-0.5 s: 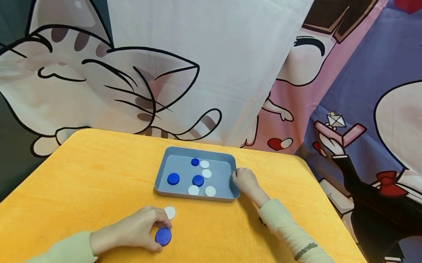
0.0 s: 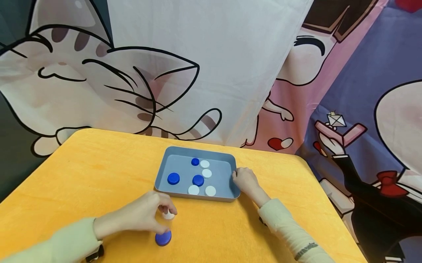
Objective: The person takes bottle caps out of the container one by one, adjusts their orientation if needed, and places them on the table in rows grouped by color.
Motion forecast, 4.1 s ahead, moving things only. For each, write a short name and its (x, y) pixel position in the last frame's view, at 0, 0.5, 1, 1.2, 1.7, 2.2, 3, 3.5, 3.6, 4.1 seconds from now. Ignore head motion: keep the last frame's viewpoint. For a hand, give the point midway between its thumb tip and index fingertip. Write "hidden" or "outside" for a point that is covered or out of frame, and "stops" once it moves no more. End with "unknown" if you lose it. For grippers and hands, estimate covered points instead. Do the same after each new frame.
left hand: (172, 225) (181, 209) (192, 196) (195, 188) (203, 166) (211, 154) (210, 154) (208, 159) (208, 160) (208, 164)

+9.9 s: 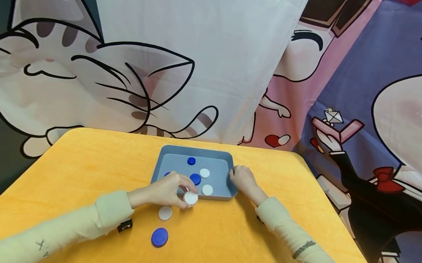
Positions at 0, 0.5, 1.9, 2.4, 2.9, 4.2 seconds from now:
white bottle cap: (191, 198) (187, 209) (185, 217) stops
left hand: (194, 202) (190, 214) (188, 222) (191, 214) (188, 189) (174, 179)

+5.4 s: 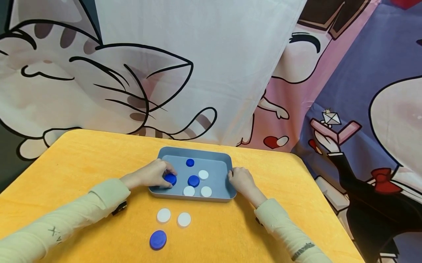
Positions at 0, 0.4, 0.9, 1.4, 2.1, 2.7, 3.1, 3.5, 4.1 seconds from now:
blue bottle cap with printed logo: (170, 179) (173, 178) (178, 177) (186, 183) (183, 206) (182, 227) (181, 240) (181, 244) (180, 244)
left hand: (173, 182) (176, 180) (182, 179) (189, 186) (188, 211) (187, 234) (186, 246) (187, 251) (186, 251)

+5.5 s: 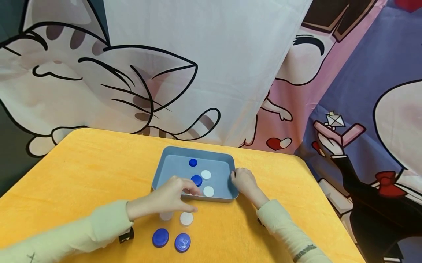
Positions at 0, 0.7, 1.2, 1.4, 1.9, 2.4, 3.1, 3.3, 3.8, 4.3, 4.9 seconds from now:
left hand: (200, 204) (207, 174) (210, 167) (211, 167) (208, 174) (207, 175) (208, 176) (209, 176) (209, 173) (209, 173) (209, 187)

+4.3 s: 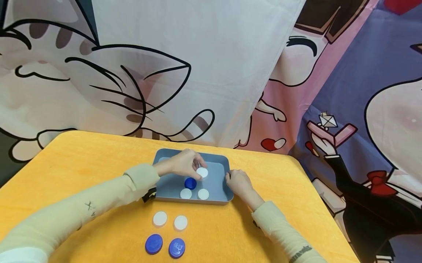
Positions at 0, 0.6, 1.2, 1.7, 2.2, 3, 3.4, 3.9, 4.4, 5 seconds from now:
white bottle cap: (202, 172) (201, 186) (203, 205) (202, 222) (201, 227) (200, 224) stops
left hand: (203, 175) (203, 190) (205, 209) (205, 226) (204, 231) (203, 228) (203, 227) (203, 228) (204, 225) (204, 210)

